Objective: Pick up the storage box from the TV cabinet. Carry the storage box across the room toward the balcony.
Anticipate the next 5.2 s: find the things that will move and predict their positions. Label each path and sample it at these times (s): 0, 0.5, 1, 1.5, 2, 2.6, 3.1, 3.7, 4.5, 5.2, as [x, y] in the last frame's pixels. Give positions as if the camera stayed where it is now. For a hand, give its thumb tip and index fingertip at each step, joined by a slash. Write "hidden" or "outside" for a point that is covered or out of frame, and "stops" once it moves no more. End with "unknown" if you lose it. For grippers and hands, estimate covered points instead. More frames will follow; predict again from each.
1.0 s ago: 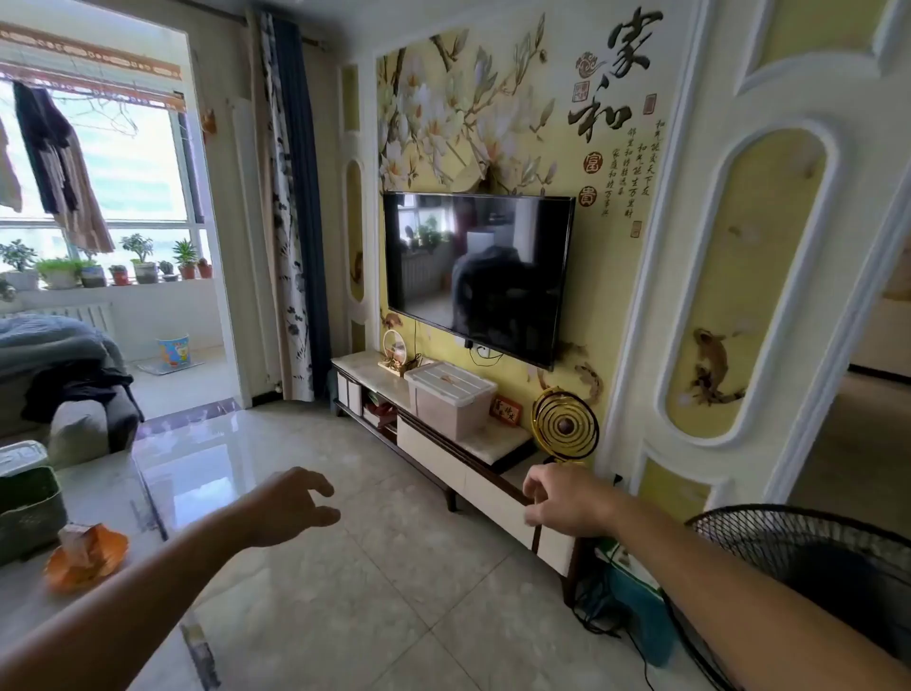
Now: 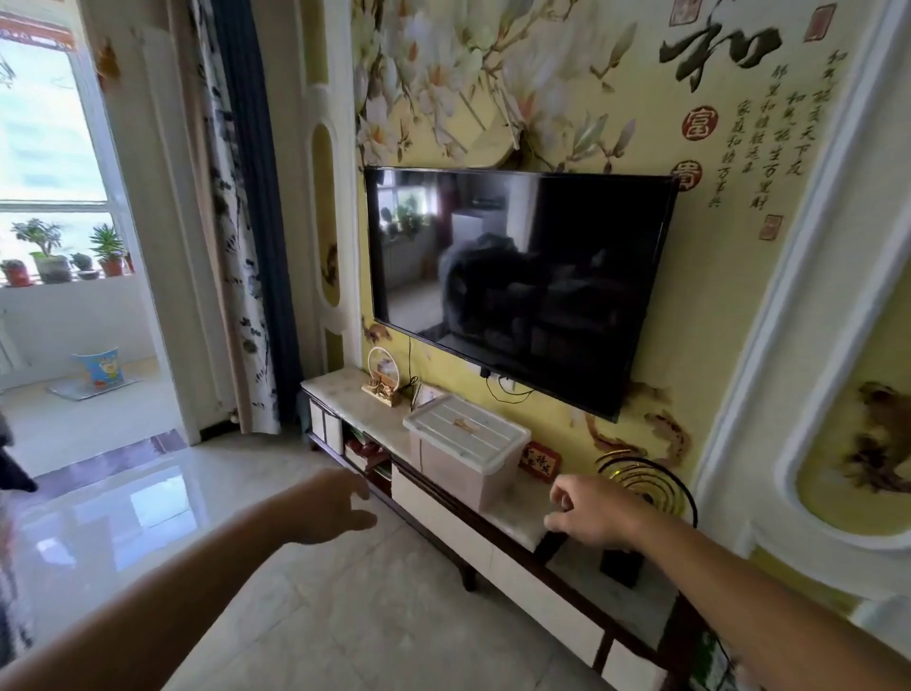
white plastic storage box with tan handle: [465, 447] [465, 447] [465, 447] [465, 448] [464, 480] [463, 491] [459, 475] [390, 435] [283, 420] [217, 407]
left hand: [378, 515]/[373, 493] [393, 406]/[392, 406] [414, 369]/[413, 369] [421, 371]/[420, 373] [436, 389]/[430, 396] [432, 402]/[428, 408] [418, 392]/[415, 397] [332, 368]/[328, 372] [220, 369]/[217, 376] [157, 365]/[153, 371]
right hand: [543, 518]/[547, 496] [487, 418]/[495, 412] [474, 389]/[481, 391] [481, 390]/[486, 395] [502, 429]/[510, 435] [507, 441]/[506, 439] [506, 419]/[503, 424] [427, 374]/[436, 383] [317, 350]/[325, 355] [247, 334]/[252, 335]

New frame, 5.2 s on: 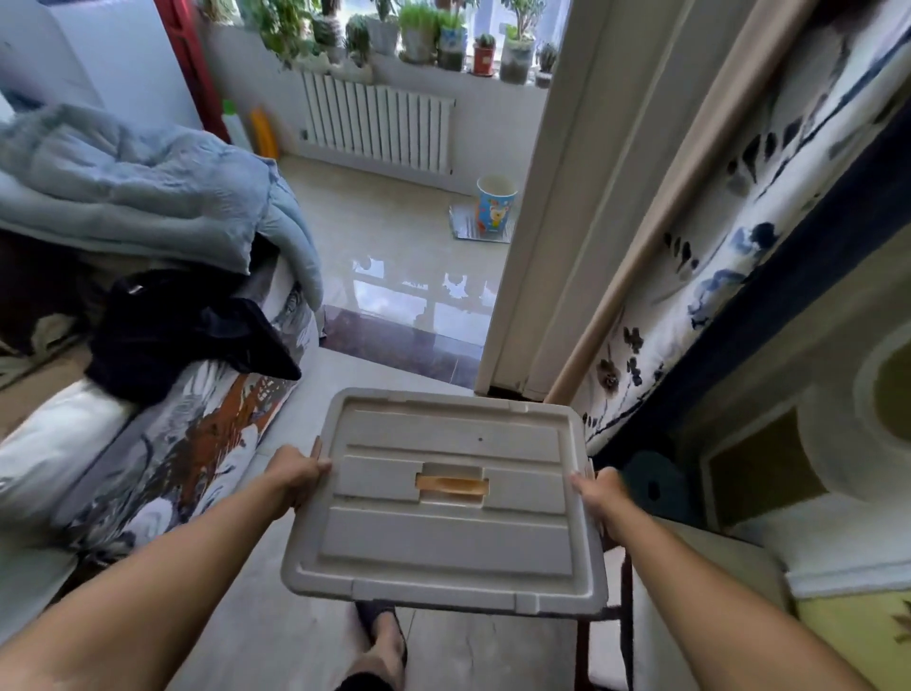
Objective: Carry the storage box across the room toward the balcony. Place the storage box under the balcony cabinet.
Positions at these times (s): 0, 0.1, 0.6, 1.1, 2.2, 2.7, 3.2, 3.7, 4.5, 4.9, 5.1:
white plastic storage box with tan handle: [450, 494] [441, 464] [414, 317] [401, 225] [435, 141] [461, 129] [476, 144] [485, 178] [484, 245] [487, 263] [486, 269]
left hand: [328, 463]/[313, 474] [328, 433]/[314, 444] [332, 299]/[321, 303] [333, 213]/[323, 220] [403, 119]/[398, 119] [452, 109]/[449, 105] [482, 125]/[477, 122] [499, 160]/[496, 157] [498, 225]/[497, 220] [498, 241]/[498, 237] [498, 246]/[498, 245]
right hand: [572, 475]/[579, 487] [559, 449]/[567, 458] [498, 306]/[517, 318] [469, 219]/[475, 225] [479, 156]/[485, 165] [483, 151]/[482, 156] [485, 164]/[482, 173] [485, 205]/[479, 206] [484, 274]/[478, 278] [486, 292]/[481, 298] [485, 298]/[482, 300]

